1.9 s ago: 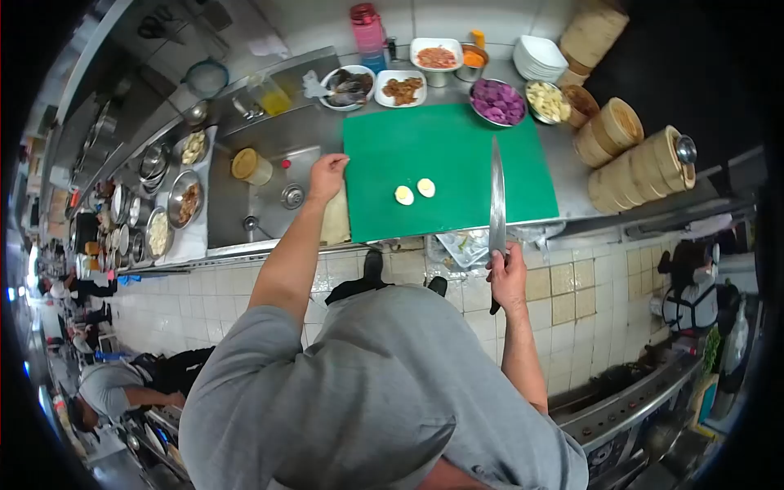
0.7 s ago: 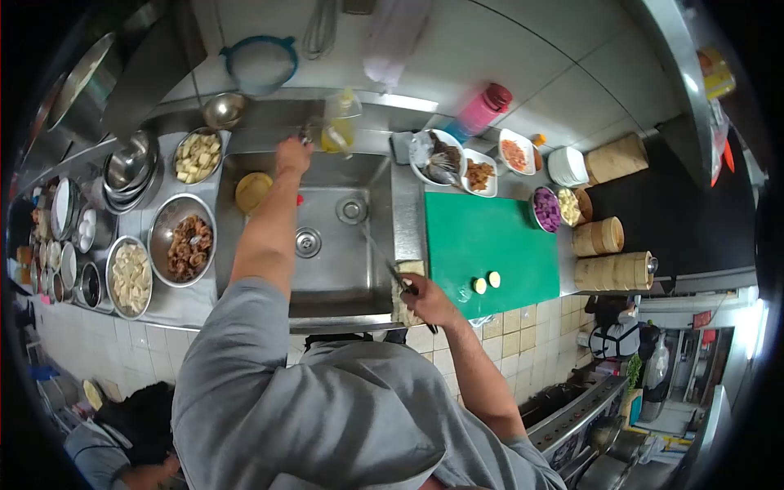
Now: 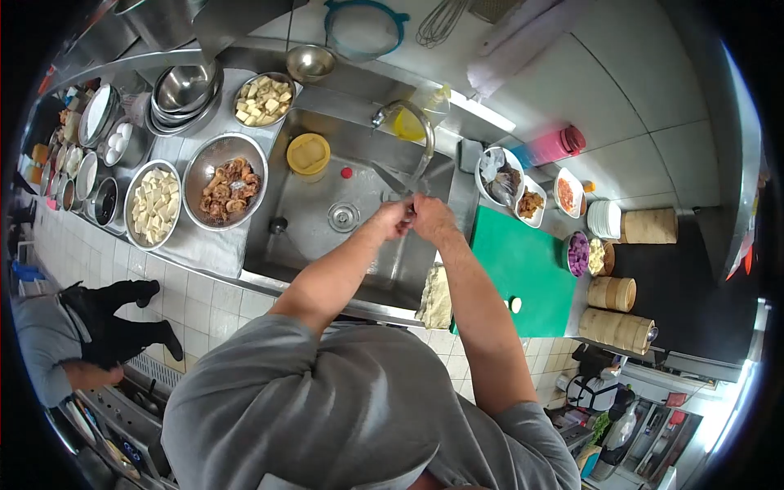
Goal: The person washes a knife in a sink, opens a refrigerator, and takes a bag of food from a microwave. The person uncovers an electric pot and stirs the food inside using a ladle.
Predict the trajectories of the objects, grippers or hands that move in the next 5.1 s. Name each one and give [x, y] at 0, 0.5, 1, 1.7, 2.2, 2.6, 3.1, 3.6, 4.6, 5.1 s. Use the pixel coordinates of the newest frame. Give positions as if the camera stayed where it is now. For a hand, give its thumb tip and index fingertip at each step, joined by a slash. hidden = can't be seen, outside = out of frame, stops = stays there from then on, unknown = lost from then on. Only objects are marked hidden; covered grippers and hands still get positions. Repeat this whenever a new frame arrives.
large kitchen knife with black handle: [397, 185] [429, 218] [439, 290] [421, 224] [427, 243] [450, 285] [451, 282] [449, 299] stops
metal faucet handle: [377, 120] [377, 120] [377, 120] [377, 120] [377, 120] [377, 120] [392, 125] [412, 150] hidden hidden
left hand: [415, 201]/[409, 207] [429, 188]/[427, 194] [409, 161]/[404, 166] [411, 184]/[415, 176] [423, 177]/[426, 172] [371, 114]/[379, 131] [379, 122]/[373, 126] [338, 275]/[327, 259] [499, 360]/[497, 351] [546, 359]/[544, 351]
right hand: [420, 216]/[419, 205] [437, 257]/[440, 251] [446, 309]/[455, 303] [441, 247]/[437, 236] [438, 279]/[440, 258] [443, 332]/[446, 316] [444, 333]/[454, 318] [470, 396]/[484, 394] [545, 418]/[552, 414] [642, 395]/[656, 395]

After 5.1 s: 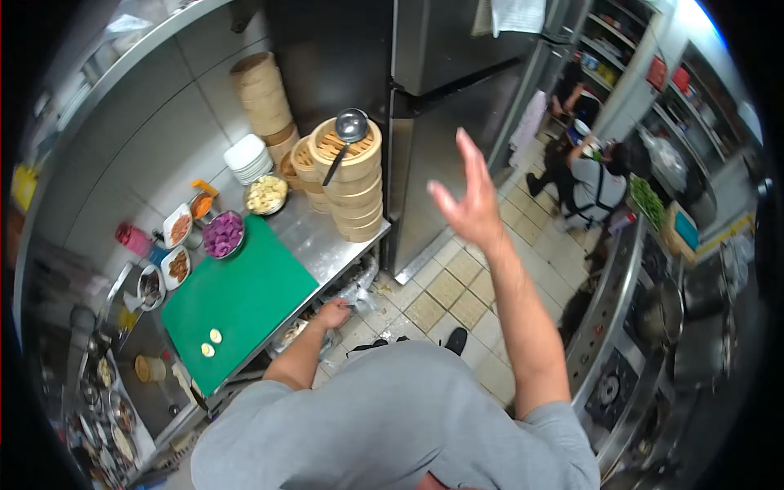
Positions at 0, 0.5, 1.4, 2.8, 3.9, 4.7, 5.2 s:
refrigerator door: [451, 165] [451, 165] [532, 153] [542, 170] stops
left hand: [349, 314]/[348, 307] [364, 420]/[373, 422] [441, 62]/[398, 30] outside outside outside outside
right hand: [438, 187]/[468, 135] [470, 135]/[483, 93] [643, 136]/[640, 134] [636, 125]/[634, 123] stops

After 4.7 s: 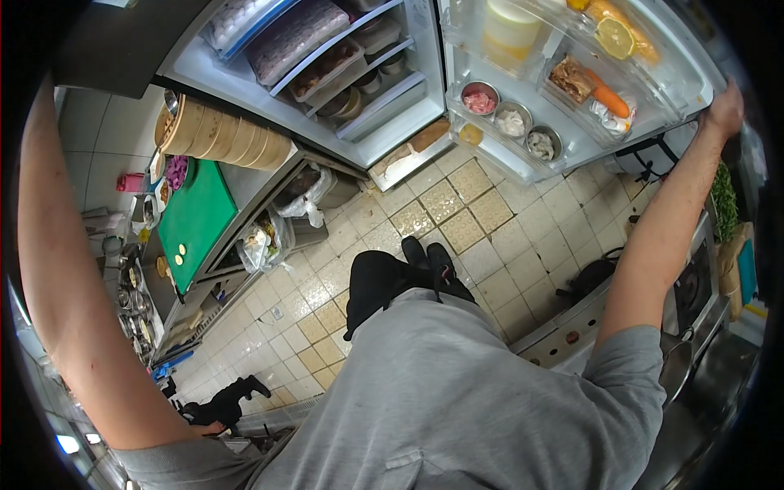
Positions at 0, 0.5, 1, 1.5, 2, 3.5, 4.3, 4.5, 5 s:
refrigerator door: [576, 76] [587, 80] [579, 68] [576, 48] [477, 64] hidden hidden hidden hidden

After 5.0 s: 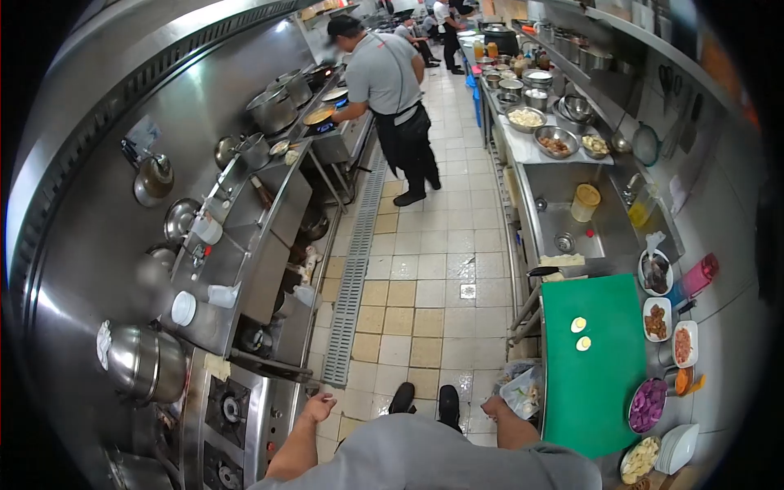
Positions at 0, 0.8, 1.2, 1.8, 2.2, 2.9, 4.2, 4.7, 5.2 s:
left hand: [335, 401]/[330, 396] outside outside outside [319, 483]/[321, 484] [320, 401]/[320, 404] [456, 108]/[457, 111] [450, 96]/[448, 99] [418, 88]/[418, 92]
right hand: [483, 405]/[487, 409] [435, 412]/[443, 415] [403, 459]/[412, 457] [385, 437]/[392, 433] [436, 402]/[444, 400] [424, 294]/[429, 300] [451, 65]/[451, 67] [481, 51]/[480, 52] [445, 37]/[445, 39]

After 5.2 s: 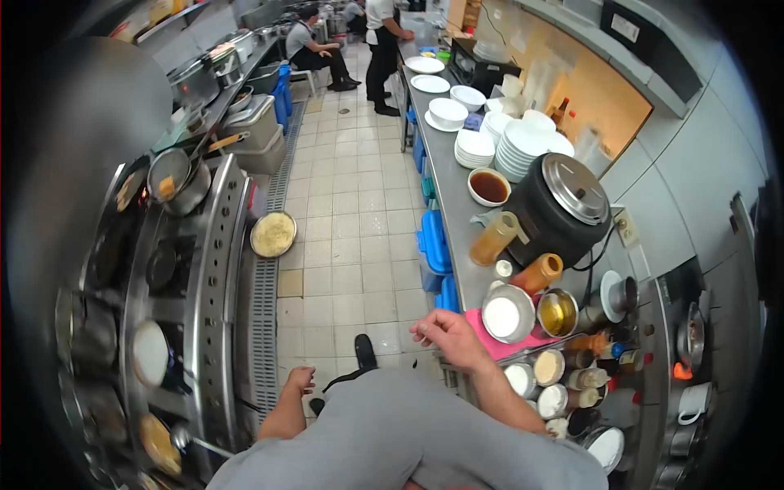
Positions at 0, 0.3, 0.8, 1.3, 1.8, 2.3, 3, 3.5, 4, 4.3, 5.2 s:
left hand: [315, 369]/[315, 372] [302, 267]/[301, 270] [294, 196]/[293, 202] [324, 108]/[324, 111] [410, 65]/[417, 62] stops
right hand: [424, 328]/[420, 333] [411, 219]/[409, 223] [370, 92]/[371, 93] [407, 73]/[422, 80] [456, 82]/[468, 89] [456, 83]/[466, 89] [460, 60]/[461, 63] [470, 63]/[476, 67] [463, 72]/[466, 74] [467, 66]/[471, 70] [463, 68]/[464, 70]

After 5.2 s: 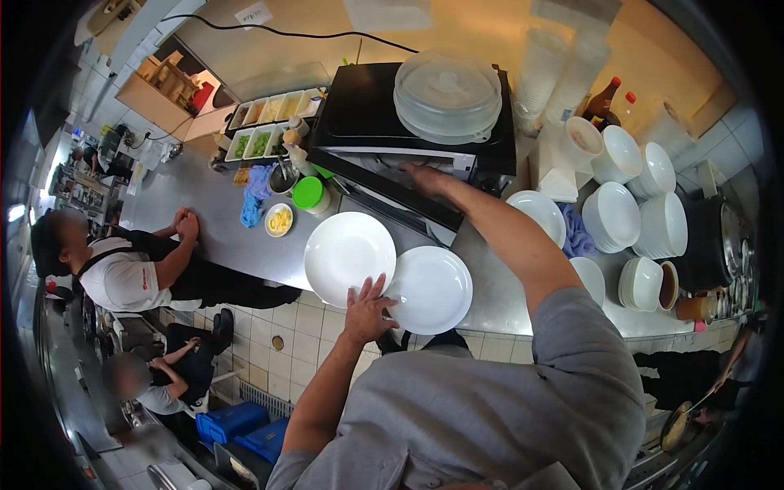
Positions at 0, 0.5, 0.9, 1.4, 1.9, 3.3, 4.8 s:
black microwave door: [383, 196] [383, 196] [384, 199] [389, 177] [389, 177] [389, 177] hidden
clear plastic bag of noodles: [422, 185] [441, 196] [492, 238] [537, 342] [528, 356] [693, 343] hidden
right hand: [412, 182]/[408, 179] [435, 189]/[435, 191] [515, 228]/[513, 231] [563, 336]/[557, 335] [583, 370]/[576, 371] [697, 327]/[690, 317] [680, 402]/[678, 403]

